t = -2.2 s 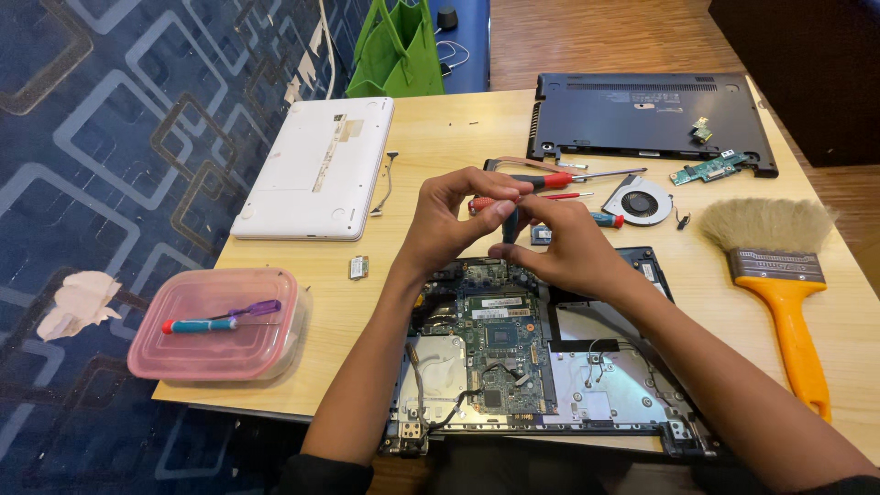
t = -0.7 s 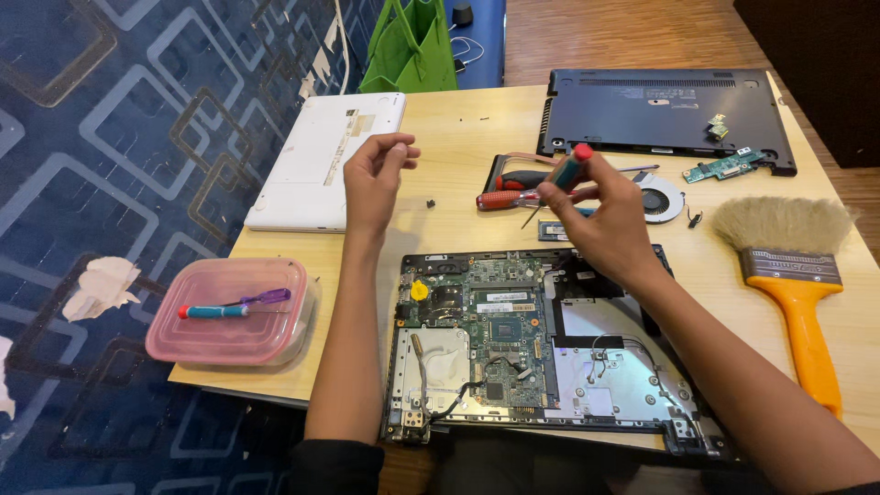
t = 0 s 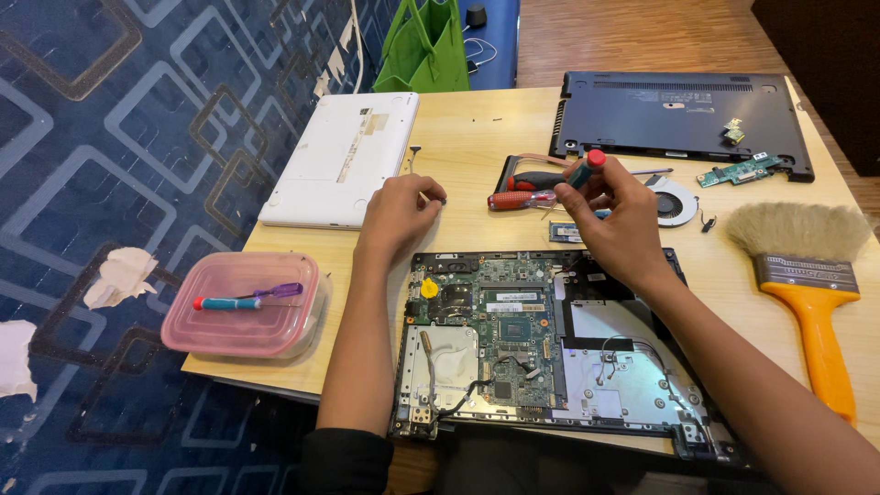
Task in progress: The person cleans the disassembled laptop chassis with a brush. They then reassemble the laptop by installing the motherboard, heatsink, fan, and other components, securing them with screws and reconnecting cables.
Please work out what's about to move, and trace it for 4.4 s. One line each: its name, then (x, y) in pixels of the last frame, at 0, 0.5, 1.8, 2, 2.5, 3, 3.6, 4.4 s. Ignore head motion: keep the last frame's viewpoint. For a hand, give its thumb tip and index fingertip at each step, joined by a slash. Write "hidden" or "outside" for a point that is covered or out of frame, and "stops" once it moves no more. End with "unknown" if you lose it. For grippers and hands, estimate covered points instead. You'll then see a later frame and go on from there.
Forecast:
teal precision screwdriver with red cap: (577, 179) (581, 199) (574, 201) (572, 206) (570, 213) (582, 210) (582, 205) (603, 171)
small clump of black screws: (461, 192) (483, 180) (529, 214) (530, 216) (530, 220) hidden hidden hidden
left hand: (435, 206)/(444, 197) (479, 185)/(488, 176) (526, 219)/(532, 211) (526, 220)/(531, 212) (529, 219)/(533, 214) (509, 205)/(510, 194) (541, 204)/(546, 194) (529, 186)/(525, 178)
right hand: (560, 187)/(569, 173) (567, 194)/(554, 191) (537, 219)/(538, 211) (537, 220)/(541, 213) (539, 223)/(540, 221) (551, 210)/(554, 211) (554, 198)/(552, 209) (619, 171)/(602, 151)

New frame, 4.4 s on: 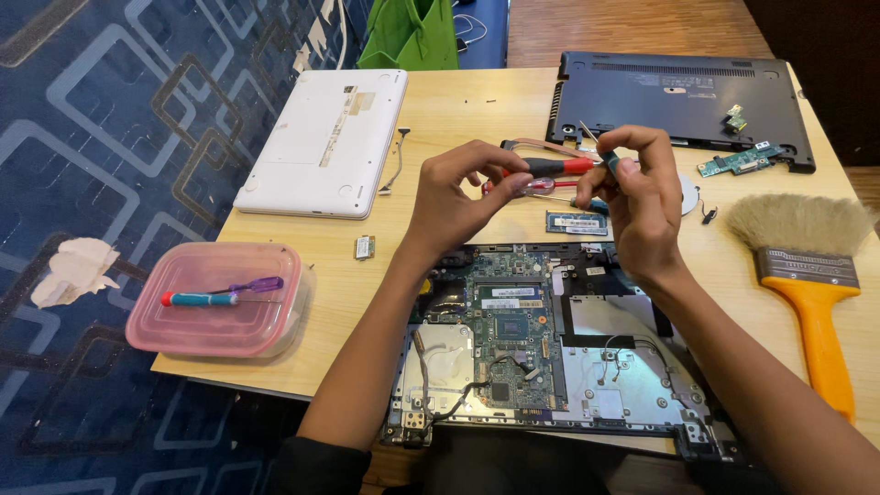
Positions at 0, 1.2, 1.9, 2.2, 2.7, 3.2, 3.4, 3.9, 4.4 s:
teal precision screwdriver with red cap: (610, 161) (605, 179) (608, 179) (605, 180) (593, 180) (608, 150) (583, 171) (536, 176) (524, 180)
left hand: (531, 176)/(528, 168) (517, 172)/(511, 158) (514, 169)/(511, 154) (514, 169)/(509, 156) (507, 172)/(502, 159) (491, 169)/(486, 149) (490, 204)/(488, 192) (468, 258)/(466, 248) (468, 255)/(466, 247)
right hand: (628, 162)/(608, 139) (651, 163)/(628, 155) (657, 161)/(635, 153) (652, 163)/(630, 155) (630, 143)/(611, 147) (606, 149)/(609, 135) (565, 178)/(571, 163) (517, 187)/(519, 178) (505, 190)/(508, 181)

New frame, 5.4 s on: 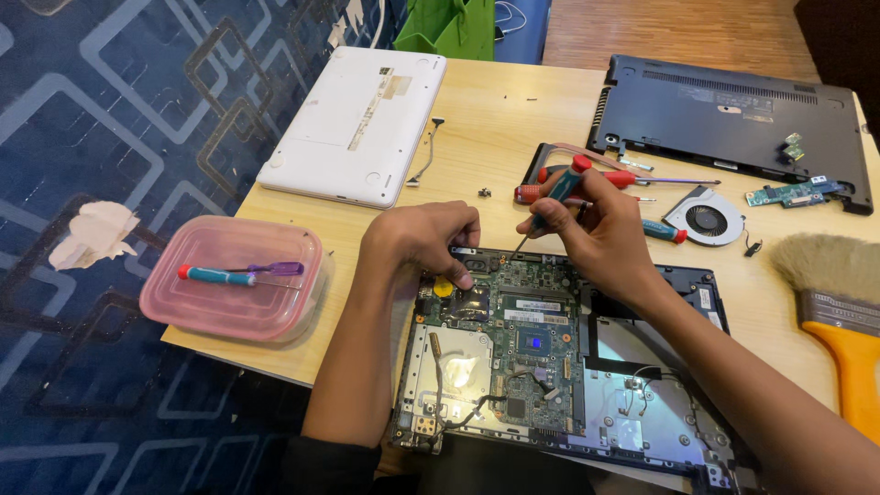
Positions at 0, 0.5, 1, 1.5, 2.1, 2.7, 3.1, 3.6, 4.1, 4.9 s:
teal precision screwdriver with red cap: (557, 194) (553, 203) (542, 209) (524, 211) (499, 214) (508, 229) (503, 228) (502, 223) stops
left hand: (463, 292)/(464, 251) (463, 291)/(462, 250) (463, 292)/(462, 251) (490, 264)/(490, 232) (526, 180)/(551, 173) (548, 199)/(579, 166) (538, 187)/(570, 158) (537, 185)/(569, 158) (521, 172)/(566, 155) (529, 179)/(572, 171)
right hand: (536, 203)/(538, 190) (533, 210)/(535, 198) (527, 217)/(531, 204) (504, 230)/(516, 210) (491, 226)/(501, 208) (512, 228)/(512, 227) (516, 232)/(509, 236) (499, 226)/(500, 230) (513, 219)/(501, 206) (504, 224)/(507, 221)

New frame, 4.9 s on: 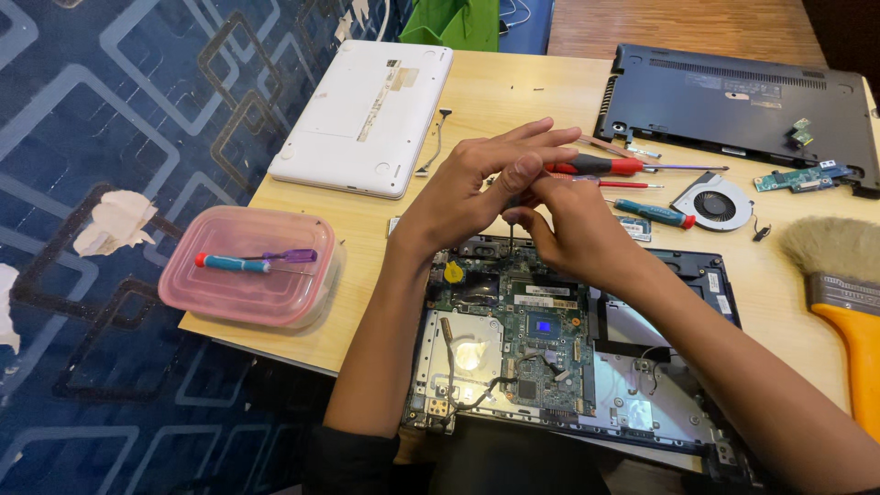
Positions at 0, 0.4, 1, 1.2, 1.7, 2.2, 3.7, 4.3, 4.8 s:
teal precision screwdriver with red cap: (514, 203) (570, 159) (580, 159) (580, 160) (581, 161) (579, 161) (618, 139) (615, 142) (641, 129)
left hand: (540, 160)/(583, 153) (498, 128)/(502, 80) (493, 187)/(504, 171) (497, 183)/(498, 179) (485, 181)/(488, 175) (489, 160)/(480, 163) (516, 140)/(529, 151) (513, 142)/(529, 155) (487, 145)/(505, 152)
right hand: (513, 210)/(516, 207) (549, 175)/(553, 164) (568, 170)/(580, 161) (566, 171)/(578, 164) (563, 173)/(577, 166) (570, 173)/(581, 165) (603, 143)/(618, 127) (592, 150)/(613, 132) (621, 137)/(631, 116)

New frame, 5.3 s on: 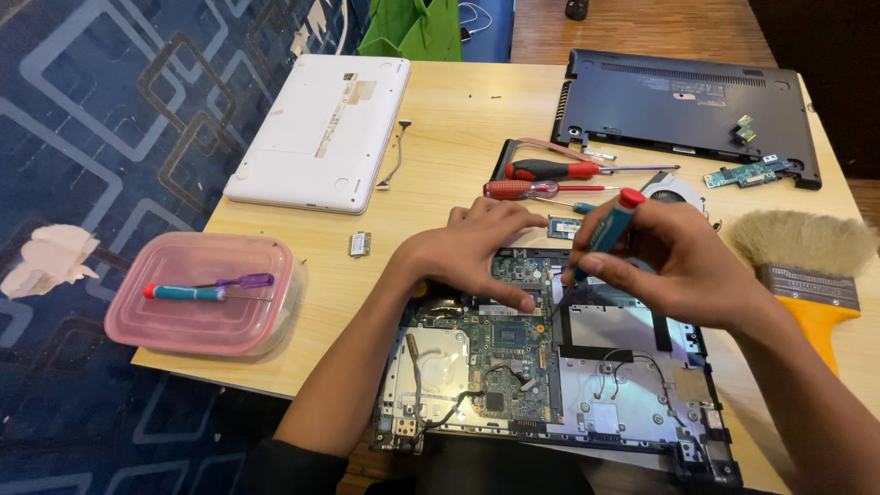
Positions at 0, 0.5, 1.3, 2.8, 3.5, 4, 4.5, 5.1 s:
teal precision screwdriver with red cap: (602, 237) (583, 258) (565, 276) (550, 281) (549, 288) (551, 290) (553, 287) (554, 297)
left hand: (531, 310)/(546, 226) (526, 329)/(550, 236) (523, 272)/(579, 212) (557, 263)/(596, 252) (566, 276)/(603, 260) (556, 270)/(596, 259) (559, 274)/(600, 266) (563, 283)/(608, 276)
right hand: (584, 265)/(577, 253) (563, 286)/(562, 274) (547, 309)/(557, 278) (536, 306)/(524, 283) (552, 303)/(539, 272) (551, 295)/(532, 288) (541, 303)/(528, 285) (548, 312)/(519, 301)

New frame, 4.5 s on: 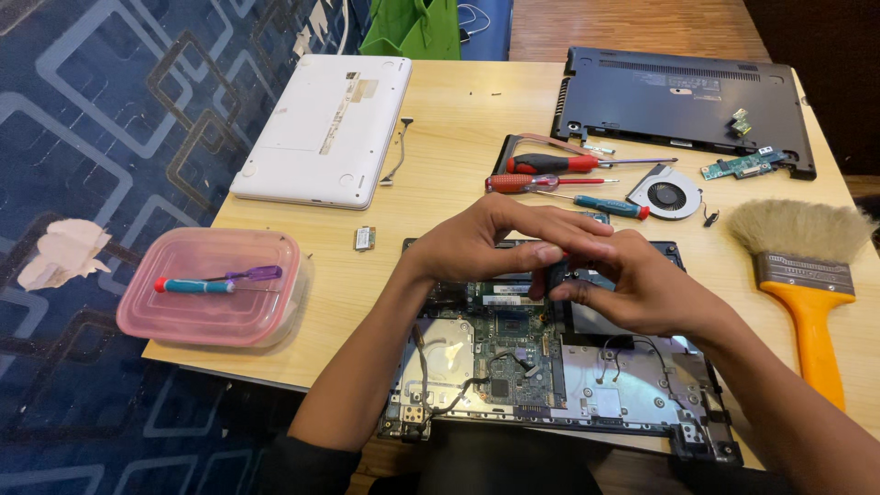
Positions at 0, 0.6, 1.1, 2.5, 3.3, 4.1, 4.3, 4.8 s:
teal precision screwdriver with red cap: (555, 275) (557, 284) (558, 284) (598, 222) (591, 215) (605, 194) (594, 202) (597, 203)
small clump of black screws: hidden hidden hidden (488, 201) hidden (543, 215) (547, 223) (554, 228)
left hand: (562, 261)/(602, 252) (566, 269)/(609, 261) (566, 270)/(604, 260) (475, 137)/(503, 124) (485, 201)/(482, 197) (539, 215)/(543, 204) (544, 221)/(548, 210) (545, 223)/(551, 212)
right hand: (544, 292)/(531, 275) (550, 301)/(522, 290) (547, 294)/(528, 276) (579, 237)/(595, 212) (587, 224)/(580, 188) (577, 228)/(601, 180) (571, 234)/(596, 182) (565, 234)/(588, 181)

